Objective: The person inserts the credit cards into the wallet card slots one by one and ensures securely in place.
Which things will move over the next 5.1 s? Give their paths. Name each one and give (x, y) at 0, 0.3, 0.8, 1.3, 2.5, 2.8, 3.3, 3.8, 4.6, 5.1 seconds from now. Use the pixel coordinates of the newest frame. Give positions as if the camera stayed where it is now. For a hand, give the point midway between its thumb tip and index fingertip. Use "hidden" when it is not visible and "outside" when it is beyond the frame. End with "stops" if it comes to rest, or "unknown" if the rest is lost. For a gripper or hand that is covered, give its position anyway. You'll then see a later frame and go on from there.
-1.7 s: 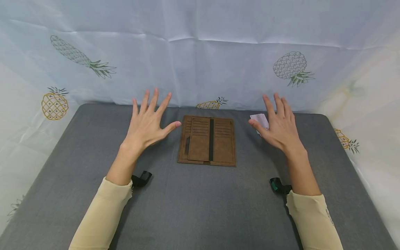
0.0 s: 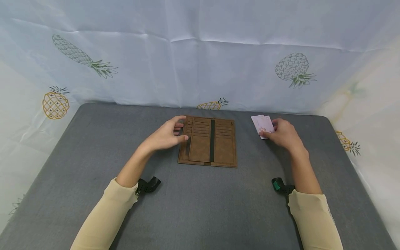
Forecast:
pink floral card: (266, 126) (267, 126) (269, 126) (268, 124) (242, 117) (235, 121) (229, 124) (226, 127) (224, 133) (223, 137)
right hand: (269, 128) (270, 130) (274, 130) (275, 125) (250, 112) (243, 115) (237, 119) (233, 122) (230, 130) (230, 138)

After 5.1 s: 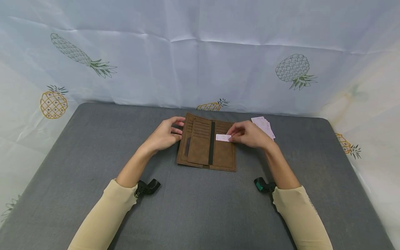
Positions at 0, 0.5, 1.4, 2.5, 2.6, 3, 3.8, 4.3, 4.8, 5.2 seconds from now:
pink floral card: (265, 127) (265, 127) (265, 127) (265, 127) (265, 127) (265, 127) (267, 130) (265, 128) (250, 125) (249, 124)
right hand: (229, 139) (230, 141) (234, 135) (265, 123) (266, 123) (267, 126) (271, 127) (271, 119) (258, 116) (255, 115)

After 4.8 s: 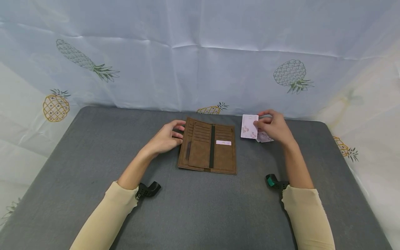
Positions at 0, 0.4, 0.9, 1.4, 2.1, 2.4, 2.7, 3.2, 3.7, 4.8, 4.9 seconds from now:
pink floral card: (249, 126) (247, 126) (248, 125) (254, 124) (254, 124) (252, 125) (252, 125) (250, 125) (243, 125) (219, 125) (217, 126)
right hand: (257, 119) (254, 118) (254, 118) (259, 116) (260, 116) (259, 117) (259, 117) (257, 117) (251, 118) (228, 119) (225, 119)

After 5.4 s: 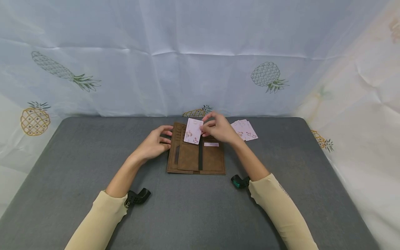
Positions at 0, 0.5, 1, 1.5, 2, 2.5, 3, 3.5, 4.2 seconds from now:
pink floral card: (194, 131) (192, 133) (191, 134) (190, 137) (189, 141) stops
right hand: (201, 124) (199, 127) (198, 128) (196, 132) (195, 141) (195, 145) (209, 130) (237, 122) (241, 125)

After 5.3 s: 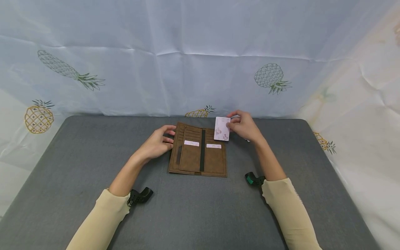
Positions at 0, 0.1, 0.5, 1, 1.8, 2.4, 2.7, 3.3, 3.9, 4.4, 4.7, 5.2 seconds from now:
pink floral card: (222, 128) (220, 129) (216, 130) (215, 133) (214, 136) (213, 139) stops
pink floral card: hidden hidden (250, 130) (250, 130) (250, 130) (250, 130) (250, 130) (250, 130) (247, 131) (249, 131) (247, 130) (231, 129)
right hand: (228, 120) (226, 121) (222, 123) (220, 126) (218, 131) (218, 139) (218, 140) (232, 125) (249, 126) (251, 124) (250, 121) (235, 119)

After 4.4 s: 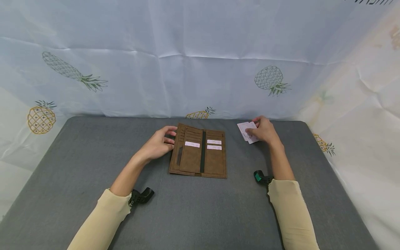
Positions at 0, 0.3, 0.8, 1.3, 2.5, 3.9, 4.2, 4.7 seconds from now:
pink floral card: (249, 132) (247, 130) (233, 130) (218, 129) (196, 130) (195, 132) (194, 135) (194, 138)
right hand: (251, 126) (250, 122) (235, 120) (222, 120) (201, 123) (200, 126) (199, 128) (199, 134)

